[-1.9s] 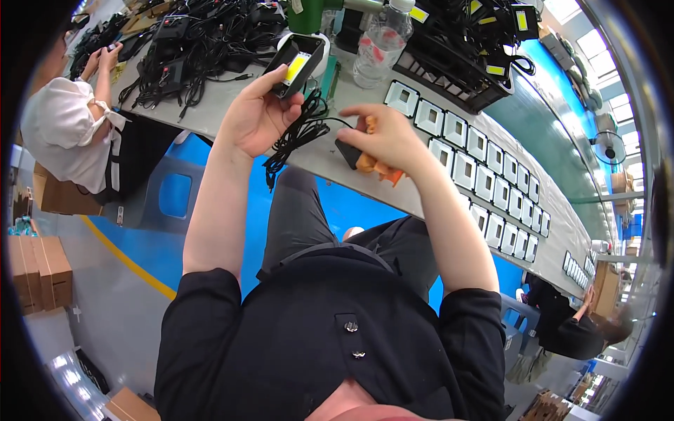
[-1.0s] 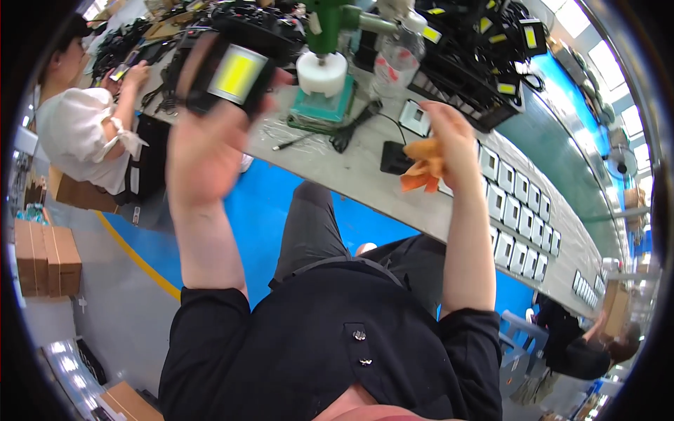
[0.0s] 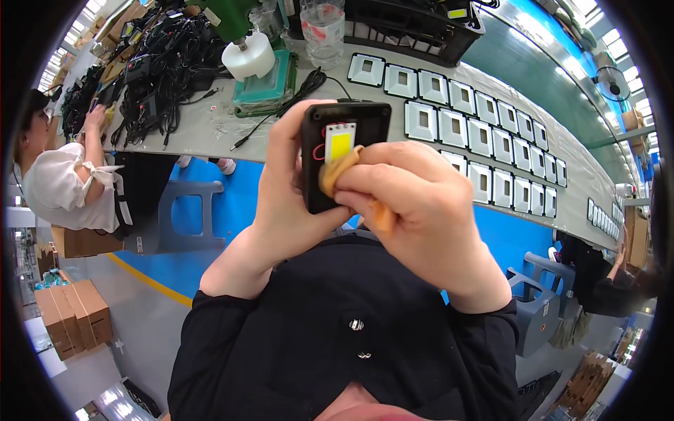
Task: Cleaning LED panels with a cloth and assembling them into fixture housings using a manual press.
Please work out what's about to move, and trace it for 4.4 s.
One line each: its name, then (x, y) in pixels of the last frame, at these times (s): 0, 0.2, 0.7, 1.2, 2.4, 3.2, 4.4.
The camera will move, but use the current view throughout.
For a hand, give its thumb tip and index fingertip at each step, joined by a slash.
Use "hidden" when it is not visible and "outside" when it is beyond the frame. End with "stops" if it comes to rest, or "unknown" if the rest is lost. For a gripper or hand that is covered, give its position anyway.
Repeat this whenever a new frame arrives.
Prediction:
orange cleaning cloth: (356, 184) (396, 166) (358, 199) (367, 181) hidden (492, 277) (476, 168)
black LED housing with cable: (343, 153) (353, 157) (348, 160) (367, 156) (428, 205) (499, 232) (395, 170)
left hand: (370, 200)/(323, 100) (380, 201)/(326, 99) (378, 203)/(314, 93) (387, 198)/(345, 111) (447, 281)/(413, 122) (434, 195)/(448, 142) (381, 193)/(388, 127)
right hand: (356, 189)/(354, 175) (381, 164)/(386, 144) (362, 216)/(358, 194) (367, 195)/(367, 179) (431, 224)/(426, 190) (508, 237)/(498, 223) (420, 176)/(419, 169)

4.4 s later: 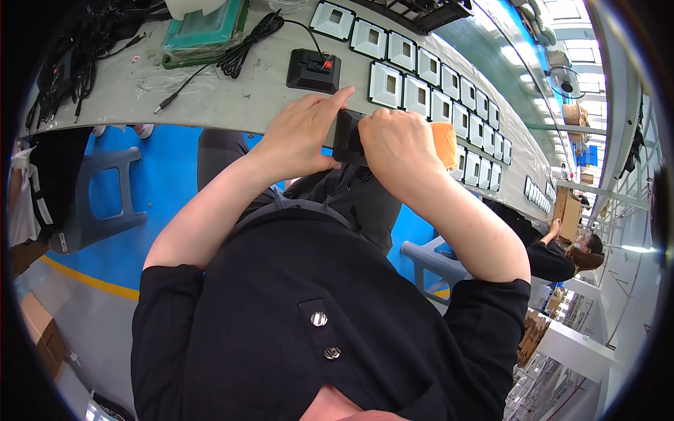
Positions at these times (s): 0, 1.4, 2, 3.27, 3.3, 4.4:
orange cleaning cloth: (443, 145) (336, 156) (261, 90) hidden hidden (420, 185)
black LED housing with cable: (353, 138) (265, 91) (210, 40) (207, 32) (208, 30) hidden
left hand: (333, 162)/(352, 89) (256, 128)/(251, 62) (195, 57)/(181, 8) (197, 43)/outside (196, 43)/outside unknown
right hand: (379, 146)/(379, 139) (300, 113)/(299, 81) (225, 46)/(238, 27) unknown

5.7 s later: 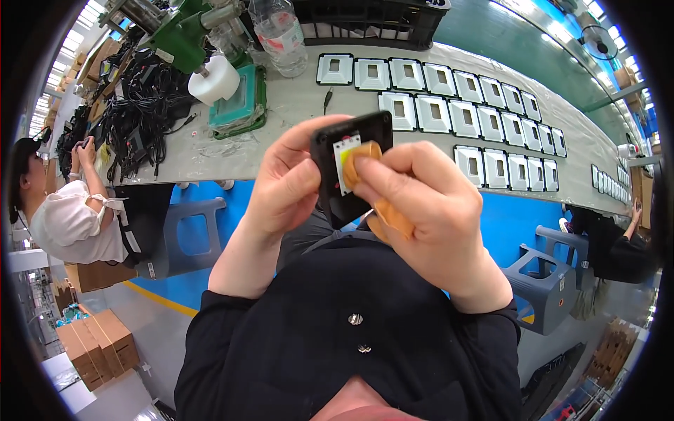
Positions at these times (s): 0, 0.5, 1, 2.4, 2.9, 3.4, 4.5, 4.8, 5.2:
orange cleaning cloth: (375, 187) (381, 189) (416, 214) (433, 230) (417, 220) (412, 172) (399, 163) (410, 187) (321, 158)
black LED housing with cable: (353, 166) (359, 174) (362, 174) (475, 164) (435, 160) (387, 131) (346, 137) (341, 136) (270, 133)
black-rimmed reflector cover: (397, 112) (397, 112) (397, 112) (397, 112) (391, 110) (331, 136) hidden hidden hidden
left hand: (307, 166)/(342, 113) (307, 169)/(349, 128) (291, 158)/(358, 116) (376, 131)/(379, 102) (374, 136)/(378, 121) (324, 164)/(313, 116) (337, 158)/(335, 117) (335, 161)/(329, 118) (268, 164)/(242, 116)
right hand: (372, 191)/(363, 163) (377, 209)/(358, 184) (390, 196)/(390, 133) (441, 186)/(438, 158) (423, 187)/(420, 170) (406, 137)/(396, 118) (371, 142)/(370, 116) (375, 160)/(374, 143) (291, 142)/(285, 115)

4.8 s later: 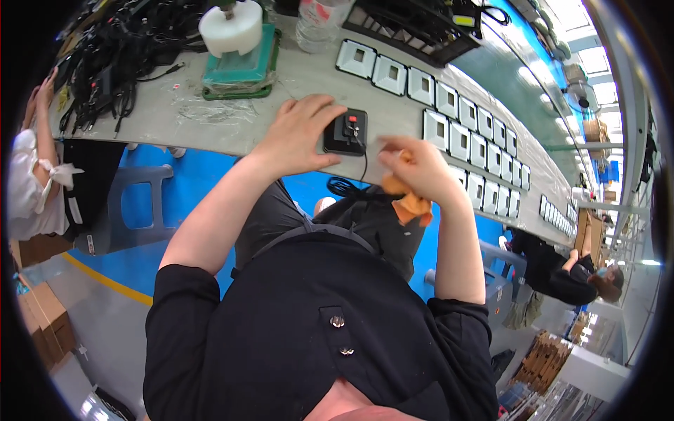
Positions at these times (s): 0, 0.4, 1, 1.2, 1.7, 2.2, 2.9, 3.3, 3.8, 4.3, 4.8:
orange cleaning cloth: (408, 198) (329, 152) (285, 107) (343, 70) (396, 87) (457, 116) (510, 16) (529, 2) (556, 58) (369, 135) (387, 152)
black LED housing with cable: (345, 132) (275, 110) (245, 60) (249, 68) (249, 68) (231, 80) hidden hidden hidden hidden hidden
black LED housing with cable: hidden hidden hidden hidden hidden hidden outside hidden hidden (344, 67) (361, 81)
black LED housing with cable: hidden hidden hidden hidden hidden hidden hidden hidden outside (344, 83) (344, 83)
black LED housing with cable: hidden hidden hidden hidden hidden hidden hidden hidden (411, 6) (289, 97) (289, 97)
left hand: (334, 156)/(343, 111) (268, 144)/(257, 82) (241, 73)/(226, 26) (239, 84)/(225, 28) (243, 79)/(234, 18) (218, 108)/(210, 40) unknown
right hand: (381, 165)/(379, 148) (301, 127)/(300, 95) (260, 64)/(271, 48) (328, 10)/outside (263, 27)/(288, 12) (448, 34)/(451, 14) outside unknown

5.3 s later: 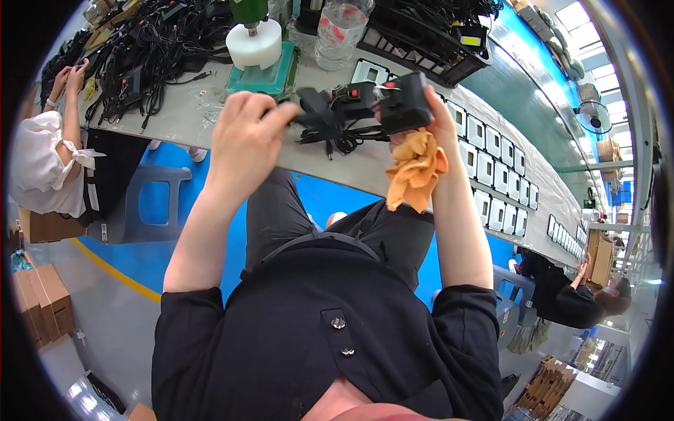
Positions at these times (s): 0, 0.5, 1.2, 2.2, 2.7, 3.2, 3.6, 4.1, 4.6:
orange cleaning cloth: (415, 168) (409, 202) (403, 188) (450, 203) (461, 284) (472, 290) (476, 296) (477, 296) (473, 234)
black LED housing with cable: (404, 102) (389, 140) (391, 183) (438, 197) (472, 223) (497, 255) (503, 266) (501, 265) (449, 209)
black LED housing with cable: (317, 109) (319, 89) stops
black-rimmed reflector cover: (481, 207) (481, 207) (481, 207) (481, 207) (481, 207) (481, 207) (488, 209) (472, 205) (412, 179)
left hand: (281, 127)/(293, 108) (372, 187)/(406, 118) (398, 227)/(401, 126) (427, 231)/(465, 159) (471, 282)/(512, 175) (445, 230)/(460, 177) (444, 223)/(460, 188) (439, 215)/(452, 198) (378, 199)/(399, 154)
right hand: (428, 85)/(389, 90) (383, 154)/(398, 126) (394, 199)/(411, 189) (439, 213)/(451, 202) (445, 246)/(448, 215) (483, 269)/(492, 253) (486, 273)/(491, 256) (488, 272)/(495, 263) (455, 227)/(467, 225)

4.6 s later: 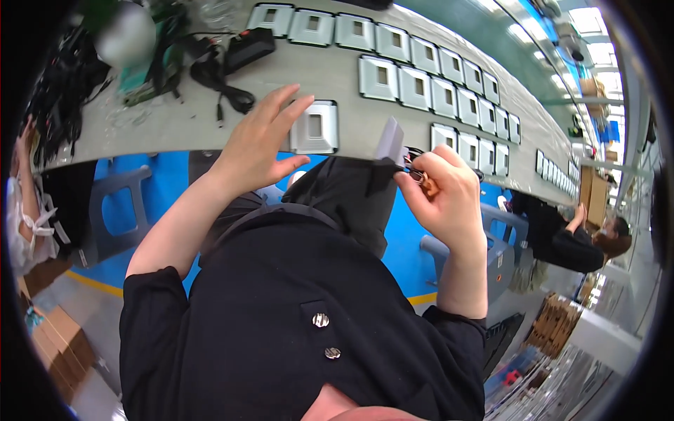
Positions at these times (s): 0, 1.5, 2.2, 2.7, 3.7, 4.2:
orange cleaning cloth: (428, 185) hidden (351, 128) (301, 228) (210, 70) hidden
black LED housing with cable: (389, 155) (307, 128) (314, 124) (195, 125) (159, 61) (154, 64)
left hand: (301, 157)/(311, 98) (299, 154)/(295, 93) (310, 154)/(309, 102) (208, 160)/(183, 90) (155, 80)/(136, 35) (148, 83)/(132, 31)
right hand: (401, 178)/(417, 173) (338, 134)/(346, 128) (331, 145)/(325, 99) (259, 176)/(242, 149) (173, 36)/(203, 3) (62, 82)/(60, 63)

